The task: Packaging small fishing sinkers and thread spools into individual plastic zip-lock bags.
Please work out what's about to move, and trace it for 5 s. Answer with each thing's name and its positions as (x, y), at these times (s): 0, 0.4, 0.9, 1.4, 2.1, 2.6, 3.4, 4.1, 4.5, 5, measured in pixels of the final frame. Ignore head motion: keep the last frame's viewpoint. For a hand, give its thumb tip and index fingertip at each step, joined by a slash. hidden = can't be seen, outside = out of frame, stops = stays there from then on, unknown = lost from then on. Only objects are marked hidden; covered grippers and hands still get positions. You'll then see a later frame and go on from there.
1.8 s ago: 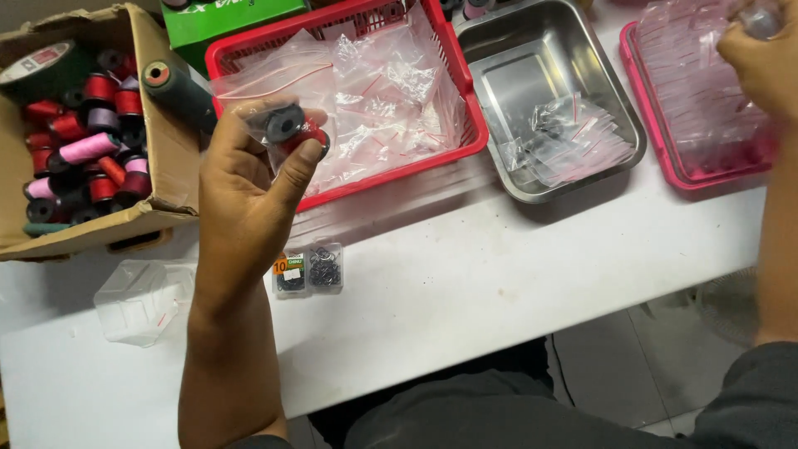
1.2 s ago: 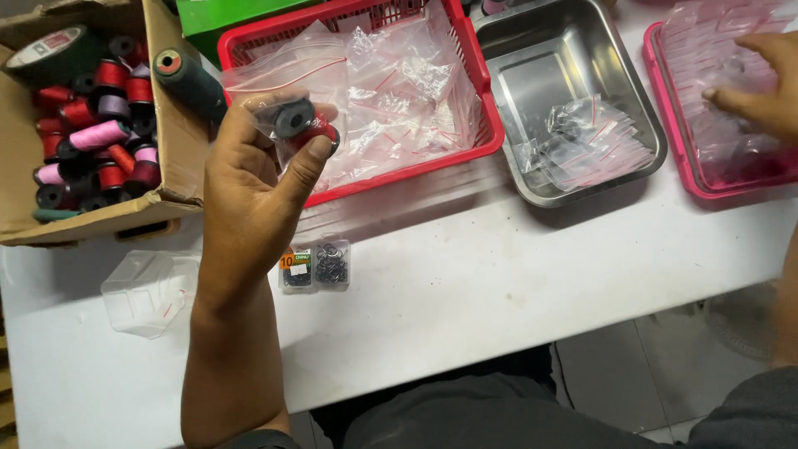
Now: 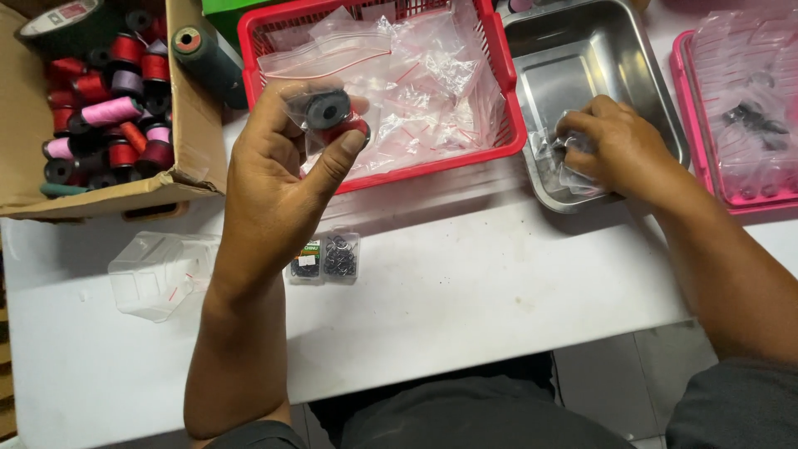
zip-lock bag with red thread spool: (330, 106) (314, 105) (325, 111) (320, 108) (400, 131) (404, 134) (394, 128) (359, 109) (375, 116) (418, 160)
stainless steel tray: (594, 105) (594, 105) (594, 105) (594, 105) (594, 105) (594, 105) (594, 105) (594, 105) (594, 107) (577, 126)
bunch of small sinker bags: (582, 155) (633, 109) (760, 72) (747, 75) stops
bunch of small sinker bags: (557, 176) (557, 176) (557, 176) (557, 176) (578, 181) (586, 189) (783, 31) (736, 61) stops
left hand: (360, 133)/(340, 94) (346, 137)/(326, 92) (354, 143)/(336, 102) (352, 139)/(332, 93) (420, 160)/(410, 133) (425, 162)/(415, 136) (418, 156)/(405, 131) (385, 135)/(371, 100) (397, 143)/(385, 106) (431, 188)/(423, 141)
right hand: (570, 157)/(562, 136) (612, 107)/(609, 87) (742, 75)/(741, 53) (744, 62)/(764, 29) (575, 230)/(564, 172) (577, 225)/(583, 192) (745, 26)/(788, 52) (596, 233)/(594, 167) (550, 216)/(568, 201) (450, 157)/(450, 127)

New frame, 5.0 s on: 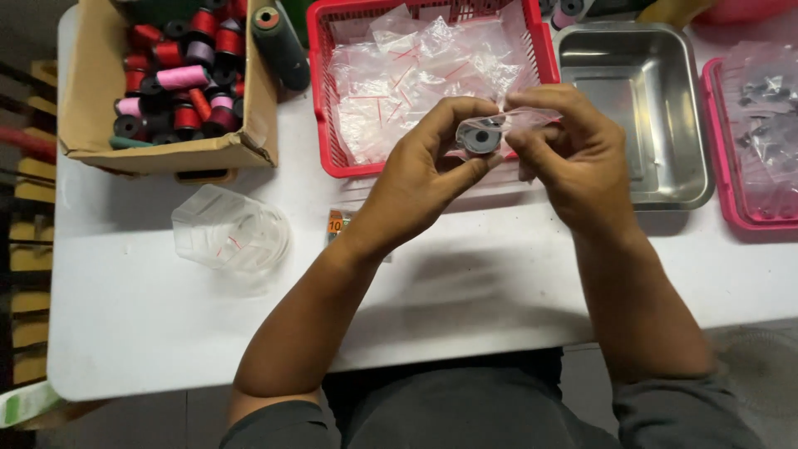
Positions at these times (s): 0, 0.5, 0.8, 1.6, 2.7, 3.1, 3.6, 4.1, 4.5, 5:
zip-lock bag with red thread spool: (486, 135) (459, 135) (448, 153) (453, 149) (445, 163) (445, 165) (447, 170) (452, 157) (446, 157) (450, 173)
left hand: (498, 159)/(497, 115) (454, 137)/(454, 120) (429, 159)/(447, 136) (436, 145)/(442, 139) (450, 163)/(451, 150) (452, 166)/(451, 155) (459, 169)/(455, 161) (448, 158)/(446, 157) (463, 173)/(463, 131) (457, 172)/(450, 141)
right hand: (515, 135)/(516, 110) (475, 122)/(467, 114) (471, 143)/(463, 128) (488, 135)/(478, 128) (459, 161)/(463, 154) (455, 163)/(456, 156) (452, 170)/(459, 167) (475, 155)/(478, 149) (471, 155)/(454, 134) (475, 163)/(461, 165)

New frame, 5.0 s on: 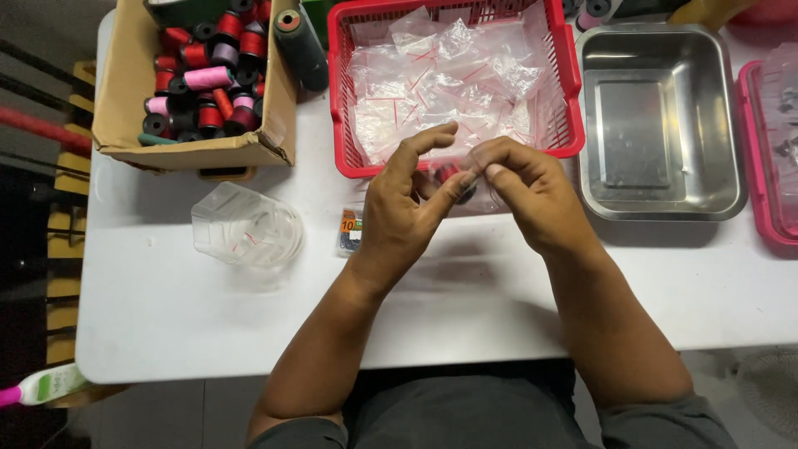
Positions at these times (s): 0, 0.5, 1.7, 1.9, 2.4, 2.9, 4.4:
zip-lock bag with red thread spool: (460, 178) (455, 173) (454, 180) (449, 187) (448, 189) (457, 186) (477, 177)
left hand: (466, 178)/(460, 146) (436, 150)/(432, 152) (467, 177)/(462, 167) (470, 183)/(462, 162) (471, 188)/(467, 176) (465, 183)/(460, 174) (456, 165)/(455, 168)
right hand: (487, 169)/(472, 171) (491, 158)/(486, 151) (482, 173)/(482, 168) (474, 182)/(476, 178) (476, 185)/(473, 181) (486, 176)/(485, 172) (493, 171)/(496, 171)

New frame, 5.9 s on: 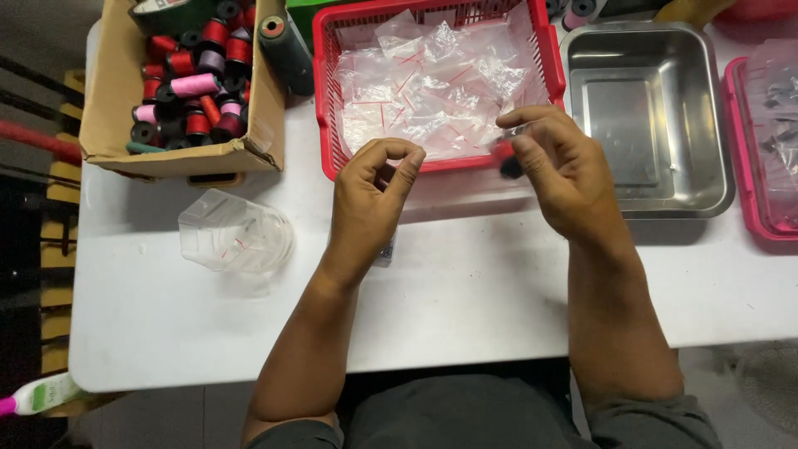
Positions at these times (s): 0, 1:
zip-lock bag with red thread spool: (511, 155) (623, 65)
right hand: (536, 140)/(513, 145) (646, 60)/(635, 58)

